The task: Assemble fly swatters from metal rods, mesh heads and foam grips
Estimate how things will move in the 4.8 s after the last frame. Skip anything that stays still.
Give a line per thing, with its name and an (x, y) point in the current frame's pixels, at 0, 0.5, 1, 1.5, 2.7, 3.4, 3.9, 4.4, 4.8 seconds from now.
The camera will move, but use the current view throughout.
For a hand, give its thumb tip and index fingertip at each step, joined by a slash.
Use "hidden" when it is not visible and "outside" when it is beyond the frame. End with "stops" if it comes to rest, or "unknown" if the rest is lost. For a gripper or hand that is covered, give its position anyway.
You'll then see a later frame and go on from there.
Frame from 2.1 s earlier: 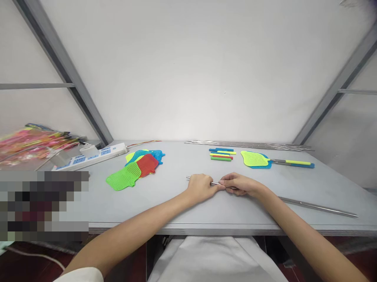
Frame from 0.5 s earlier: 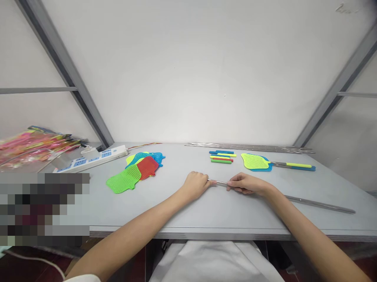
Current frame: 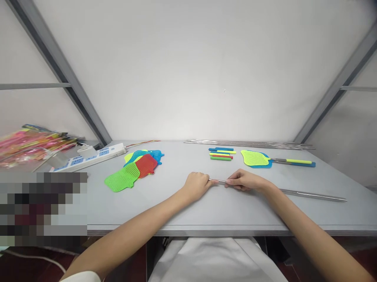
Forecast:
bunch of thin metal rods: (265, 188) (264, 189) (264, 189) (264, 191) (266, 193) (270, 193) (271, 193) stops
left hand: (218, 182)/(206, 186) (220, 182)/(207, 187) (220, 181)/(206, 188) (220, 181)/(206, 188) (215, 186)/(207, 185) (211, 183)/(209, 188) (216, 188)/(214, 191) (217, 184)/(213, 189) (217, 180)/(212, 186)
right hand: (227, 181)/(226, 189) (224, 181)/(223, 189) (224, 181)/(224, 189) (227, 183)/(225, 190) (228, 183)/(227, 189) (238, 188)/(232, 192) (238, 189)/(237, 196) (236, 188)/(232, 192) (235, 184)/(230, 190)

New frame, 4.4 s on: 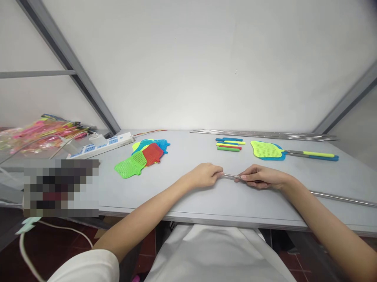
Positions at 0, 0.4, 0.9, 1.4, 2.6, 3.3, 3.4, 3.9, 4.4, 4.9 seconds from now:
left hand: (223, 174)/(218, 180) (223, 170)/(218, 176) (220, 170)/(212, 175) (219, 170)/(211, 176) (224, 175)/(215, 180) (218, 174)/(212, 180) (219, 174)/(213, 180) (223, 176)/(216, 182) stops

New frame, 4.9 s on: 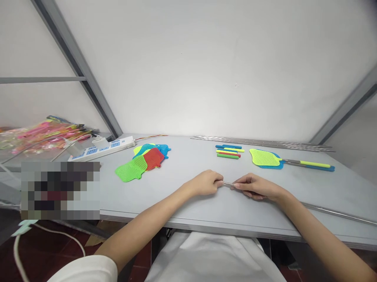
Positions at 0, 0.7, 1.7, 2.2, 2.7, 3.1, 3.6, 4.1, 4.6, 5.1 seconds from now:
left hand: (224, 184)/(218, 190) (223, 180)/(213, 185) (221, 175)/(219, 180) (224, 176)/(223, 178) (225, 178)/(220, 181) (224, 178)/(217, 183) (224, 181)/(219, 184) (221, 183)/(220, 184) stops
right hand: (238, 185)/(234, 192) (244, 182)/(241, 192) (264, 184)/(262, 193) (264, 184)/(263, 194) (264, 185)/(263, 195) (264, 185)/(262, 194) (264, 185)/(262, 195) (263, 186)/(261, 196) (260, 187)/(259, 197) (258, 187)/(260, 196)

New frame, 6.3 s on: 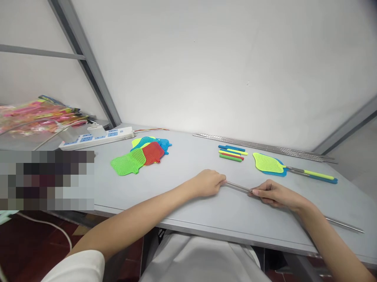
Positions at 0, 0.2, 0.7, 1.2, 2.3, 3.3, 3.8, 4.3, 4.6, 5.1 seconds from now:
bunch of thin metal rods: (280, 201) (275, 200) (253, 187) (248, 186) (250, 185) (250, 187) (250, 185) (248, 180) (247, 180) (252, 183)
left hand: (225, 183)/(220, 187) (227, 183)/(220, 186) (242, 188)/(228, 179) (239, 180)/(222, 179) (237, 180)/(224, 183) (234, 180)/(228, 181) (237, 180)/(230, 181) (240, 179)/(226, 180) (239, 177)/(221, 176) (238, 178)/(221, 178)
right hand: (255, 193)/(252, 200) (254, 191)/(251, 200) (232, 175)/(234, 184) (231, 174)/(238, 182) (233, 176)/(239, 184) (231, 175)/(230, 177) (234, 174)/(230, 178) (244, 179)/(243, 189) (242, 178)/(242, 186) (240, 178)/(242, 188)

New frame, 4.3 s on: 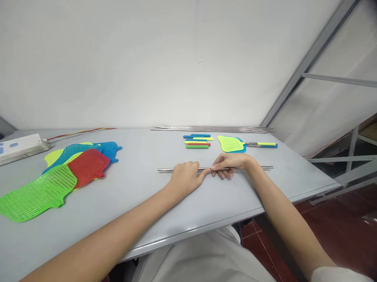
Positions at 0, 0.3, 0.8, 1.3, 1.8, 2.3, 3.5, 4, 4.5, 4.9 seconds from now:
left hand: (209, 169)/(197, 174) (208, 168)/(190, 172) (207, 170)/(191, 174) (207, 172)/(190, 180) stops
right hand: (213, 169)/(214, 177) (211, 168)/(213, 176) (209, 169)/(213, 178) (206, 174)/(213, 180) (205, 174)/(213, 180) (204, 172)/(211, 180) stops

